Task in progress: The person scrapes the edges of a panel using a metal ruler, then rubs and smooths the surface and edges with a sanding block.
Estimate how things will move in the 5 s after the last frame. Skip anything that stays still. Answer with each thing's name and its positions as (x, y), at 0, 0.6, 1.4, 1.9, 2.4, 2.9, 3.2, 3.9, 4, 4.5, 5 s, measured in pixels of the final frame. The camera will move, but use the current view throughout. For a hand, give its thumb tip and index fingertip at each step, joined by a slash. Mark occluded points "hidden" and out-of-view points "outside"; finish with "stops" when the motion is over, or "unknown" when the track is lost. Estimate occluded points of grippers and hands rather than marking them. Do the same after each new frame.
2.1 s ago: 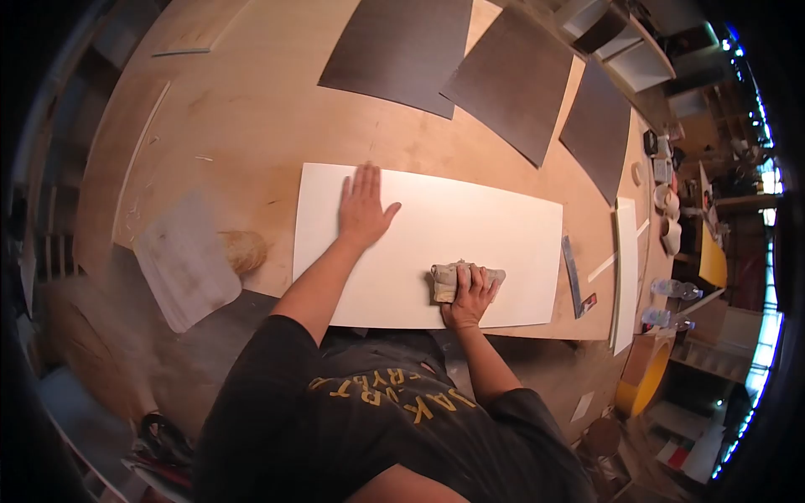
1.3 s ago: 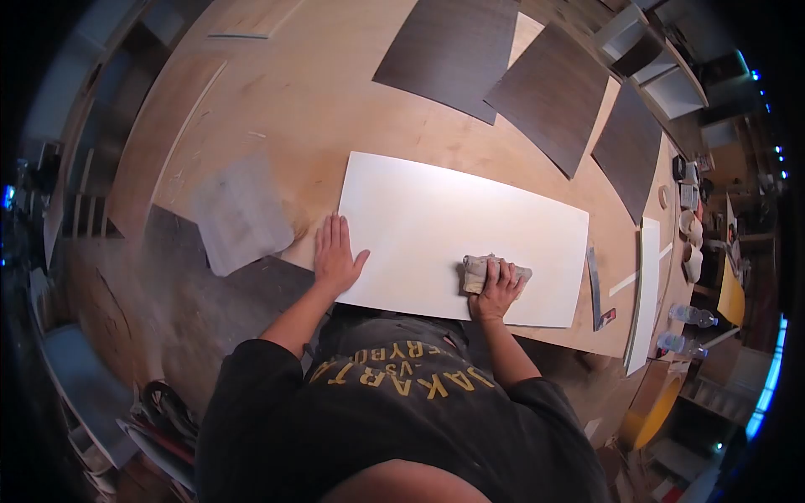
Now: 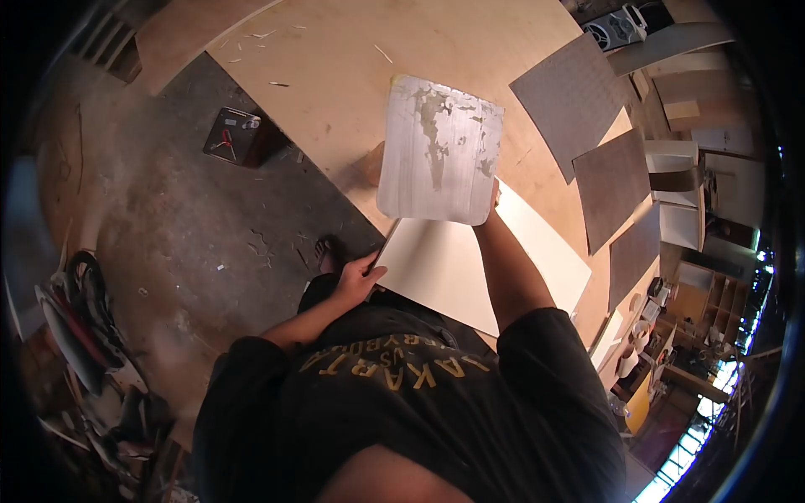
worn sanding block: hidden (401, 277) (464, 303) (525, 328) (551, 333) (555, 319) (572, 297) (585, 260) (582, 255) (555, 225) (506, 186)
left hand: (384, 267)/(386, 256) (357, 230)/(385, 250) (398, 241)/(386, 253) (388, 237)/(375, 247) (385, 236)/(372, 243) (382, 237)/(371, 244) (381, 240)/(371, 246) (380, 240)/(370, 244) (378, 241)/(368, 246) (383, 242)/(374, 252) (392, 241)/(385, 256)
right hand: (455, 169)/(458, 161) (393, 288)/(389, 267) (460, 308)/(475, 296) (526, 332)/(540, 323) (553, 336)/(562, 331) (559, 325)/(566, 310) (574, 302)/(579, 287) (588, 266)/(589, 252) (584, 260)/(584, 247) (558, 235)/(552, 224) (511, 196)/(496, 187)

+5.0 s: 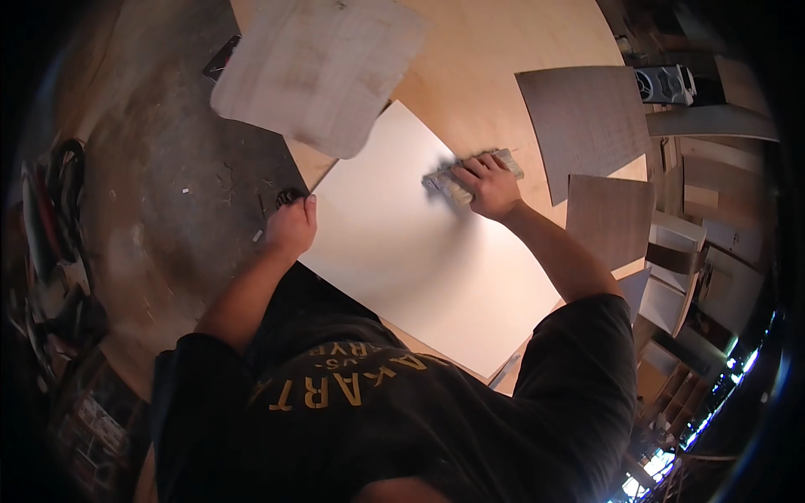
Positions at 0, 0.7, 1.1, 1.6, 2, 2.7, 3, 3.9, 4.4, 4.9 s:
white rectangular panel: (425, 249) (426, 244) (437, 234) (431, 224) (440, 242) (415, 261) (419, 266) (419, 266) (419, 266) (429, 279)
worn sanding block: (472, 176) (432, 116) (467, 220) (512, 376) stops
left hand: (312, 196)/(305, 212) (313, 197)/(307, 215) (308, 203)/(292, 206) (297, 211)/(294, 200) (297, 208)/(289, 205) (329, 237)/(316, 200) (382, 296)/(400, 260) (379, 290)/(400, 253) (413, 331)/(446, 323) (342, 327)/(390, 333)
right hand: (473, 188)/(455, 170) (419, 127)/(396, 111) (462, 236)/(462, 209) (504, 373)/(527, 370) (496, 351)/(502, 350) (443, 362)/(470, 358) (428, 349)/(460, 343) (456, 373)/(476, 373) (456, 379)/(469, 382) (425, 381)/(424, 404)

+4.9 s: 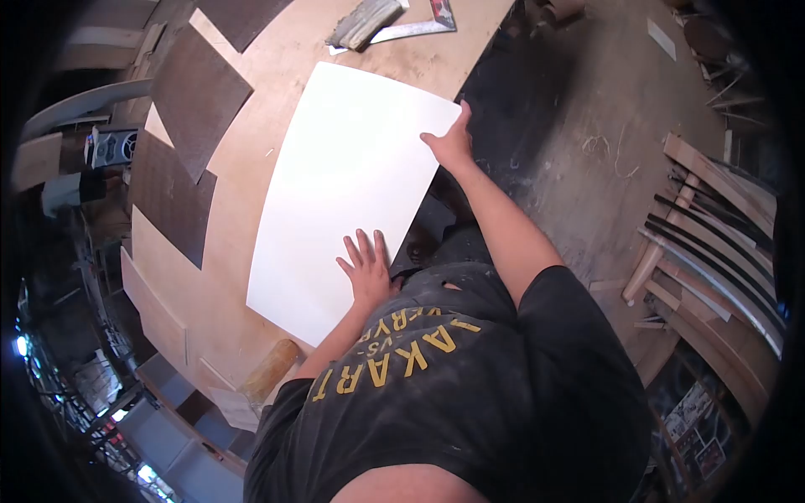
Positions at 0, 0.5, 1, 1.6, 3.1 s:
white rectangular panel: (342, 195) (326, 198) (342, 198) (343, 202) (351, 163)
left hand: (398, 276)/(375, 233) (331, 302)/(327, 254) (369, 283)/(367, 245) (410, 254)/(372, 224) (405, 108)/(377, 139)
right hand: (422, 136)/(466, 102) (404, 104)/(429, 70) (446, 140)/(456, 114) (456, 141)/(465, 125) (576, 123)/(578, 128)

